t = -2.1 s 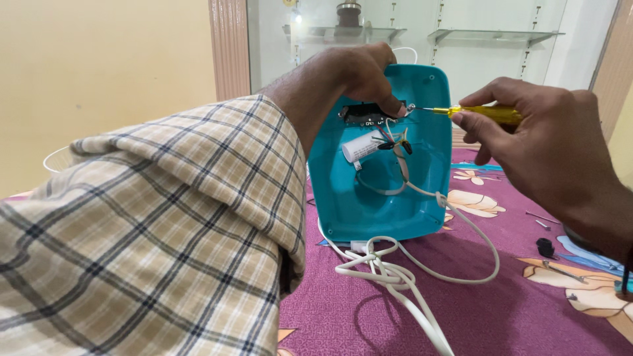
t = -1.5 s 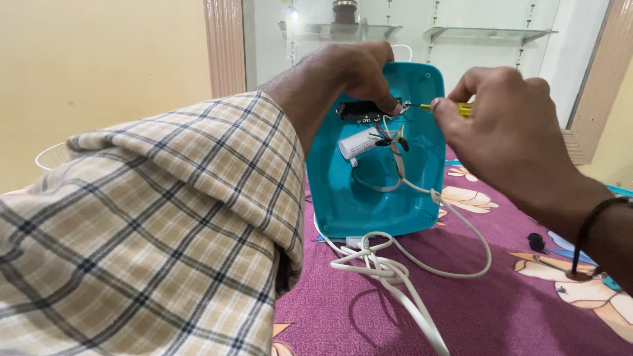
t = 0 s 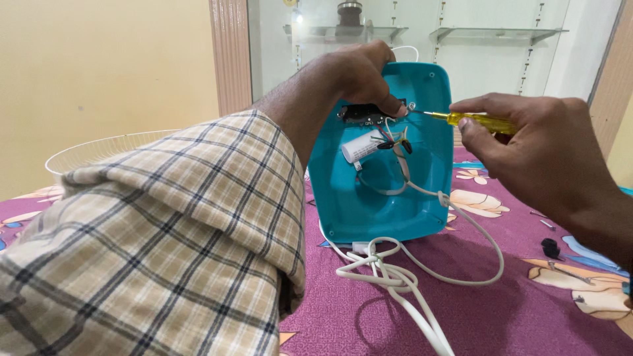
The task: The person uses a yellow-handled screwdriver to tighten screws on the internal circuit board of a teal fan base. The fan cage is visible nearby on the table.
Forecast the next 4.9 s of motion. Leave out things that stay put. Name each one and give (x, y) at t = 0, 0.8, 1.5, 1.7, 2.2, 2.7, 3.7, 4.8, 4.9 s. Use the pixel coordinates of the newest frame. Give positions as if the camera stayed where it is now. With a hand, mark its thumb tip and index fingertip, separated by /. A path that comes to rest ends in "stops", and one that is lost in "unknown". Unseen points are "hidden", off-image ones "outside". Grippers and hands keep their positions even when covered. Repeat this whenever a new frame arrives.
yellow-handled screwdriver: (477, 121) (476, 118) (449, 129) (451, 133) (488, 112) (481, 117) (456, 130) (477, 121) (480, 121)
left hand: (408, 114)/(382, 59) (407, 114)/(382, 62) (404, 115)/(380, 60) (404, 115)/(382, 60) (393, 123)/(384, 80) (393, 122)/(383, 70) (393, 123)/(382, 71) (401, 119)/(383, 66) (400, 119)/(384, 64)
right hand: (466, 126)/(460, 110) (463, 122)/(458, 104) (467, 124)/(449, 141) (459, 121)/(474, 135) (475, 114)/(474, 98) (470, 120)/(468, 112) (466, 119)/(465, 134) (466, 125)/(462, 116) (470, 124)/(472, 116)

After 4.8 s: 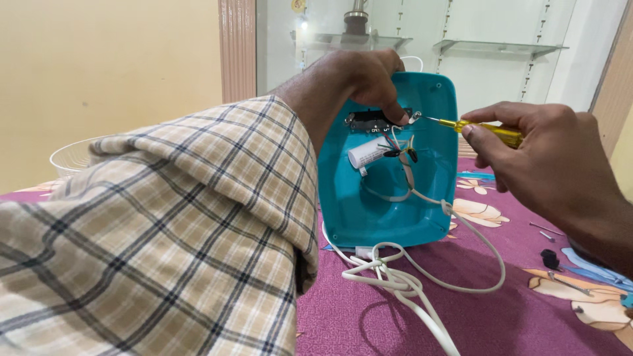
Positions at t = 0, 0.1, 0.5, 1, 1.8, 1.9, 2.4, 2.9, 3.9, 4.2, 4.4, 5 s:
yellow-handled screwdriver: (485, 131) (487, 130) (481, 117) (463, 137) (491, 123) (490, 127) (488, 122) (455, 126) (457, 138) (502, 120) (501, 115) (484, 125)
left hand: (408, 125)/(391, 72) (407, 125)/(392, 71) (405, 130)/(391, 79) (410, 131)/(392, 77) (400, 131)/(388, 91) (404, 130)/(389, 76) (401, 133)/(388, 77) (400, 131)/(387, 73) (402, 129)/(389, 70) (403, 124)/(388, 79) (407, 123)/(389, 71) (407, 124)/(390, 76)
right hand: (473, 134)/(469, 125) (477, 133)/(478, 125) (464, 115)/(476, 119) (477, 123)/(469, 136) (483, 134)/(478, 117) (478, 136)/(475, 119) (467, 120)/(469, 114) (461, 123)/(467, 147) (472, 134)/(442, 143) (494, 119)/(492, 120) (487, 119)/(489, 105) (466, 129)/(463, 119)

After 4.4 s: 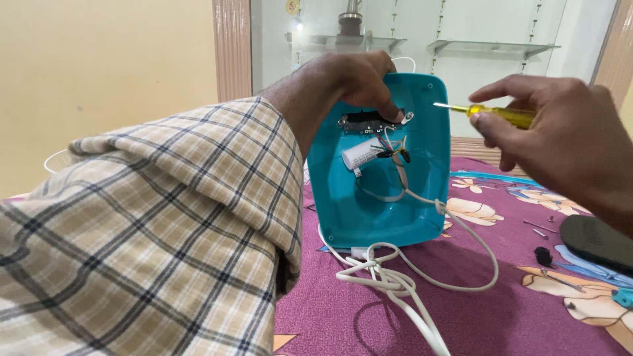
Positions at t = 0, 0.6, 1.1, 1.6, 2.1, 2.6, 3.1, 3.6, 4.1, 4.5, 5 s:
yellow-handled screwdriver: (493, 114) (476, 123) (475, 109) (472, 108) (447, 129) (441, 138) (484, 115) (477, 120) (472, 127) stops
left hand: (401, 123)/(383, 71) (401, 123)/(384, 76) (401, 123)/(383, 74) (403, 123)/(382, 71) (401, 123)/(384, 70) (397, 122)/(384, 75) (397, 126)/(387, 78) (386, 120)/(351, 57) (359, 117)/(349, 121) (359, 125)/(347, 128) (359, 124)/(346, 130)
right hand: (479, 118)/(481, 103) (458, 127)/(456, 117) (459, 114)/(460, 104) (463, 115)/(461, 106) (450, 125)/(445, 143) (452, 138)/(457, 147) (473, 117)/(472, 102) (464, 127)/(463, 105) (461, 130)/(467, 120) (460, 133)/(463, 120) (459, 131)/(461, 120)

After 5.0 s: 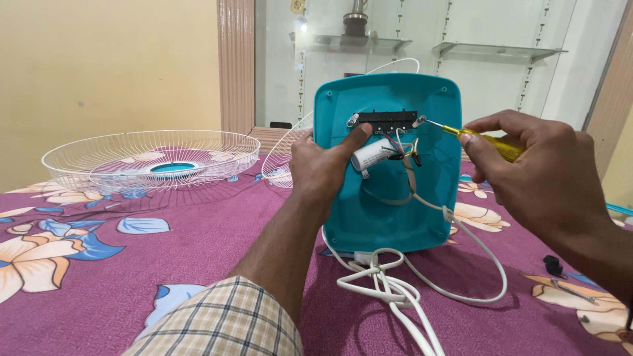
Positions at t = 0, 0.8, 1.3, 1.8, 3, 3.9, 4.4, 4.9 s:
yellow-handled screwdriver: (483, 140) (459, 141) (497, 135) (487, 137) (459, 141) (487, 132) (490, 114) (484, 131)
right hand: (472, 142)/(473, 130) (472, 131)/(453, 146) (502, 127)/(494, 138) (472, 138)/(475, 128) (465, 131)/(444, 152) (493, 126)/(487, 140) (477, 118)/(482, 109) (470, 136)/(475, 123)

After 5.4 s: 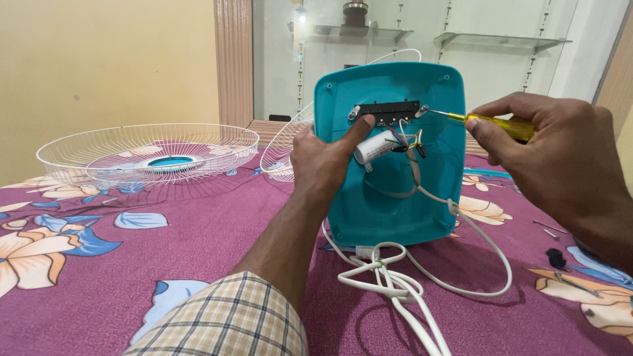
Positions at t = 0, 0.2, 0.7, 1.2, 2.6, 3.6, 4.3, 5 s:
yellow-handled screwdriver: (490, 124) (494, 113) (474, 129) (470, 117) (482, 131) (492, 122) (492, 116) (474, 114)
left hand: (369, 124)/(345, 133) (373, 126)/(350, 132) (376, 127)/(358, 132) (378, 125)/(356, 134) (377, 121)/(333, 107) (380, 124)/(354, 109) (380, 125)/(361, 109) (383, 119)/(366, 112)
right hand: (477, 126)/(480, 118) (479, 113)/(485, 111) (480, 123)/(476, 136) (481, 113)/(483, 139) (487, 125)/(480, 138) (488, 123)/(484, 110) (493, 116)/(492, 119) (481, 115)/(479, 122)

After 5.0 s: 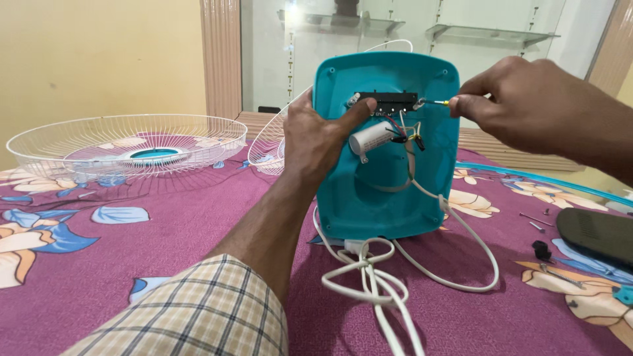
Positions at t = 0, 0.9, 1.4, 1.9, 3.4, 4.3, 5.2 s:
yellow-handled screwdriver: (463, 103) (465, 120) (472, 120) (485, 110) (486, 90) (480, 96) (463, 107)
left hand: (372, 107)/(354, 100) (371, 111)/(352, 102) (369, 110)/(345, 98) (366, 110)/(341, 103) (368, 108)/(347, 99) (369, 106)/(352, 100) (372, 111)/(354, 102)
right hand: (470, 104)/(468, 111) (471, 109)/(441, 122) (470, 116)/(453, 130) (474, 115)/(478, 101) (479, 103)/(473, 93) (466, 116)/(463, 100) (461, 108)/(458, 107)

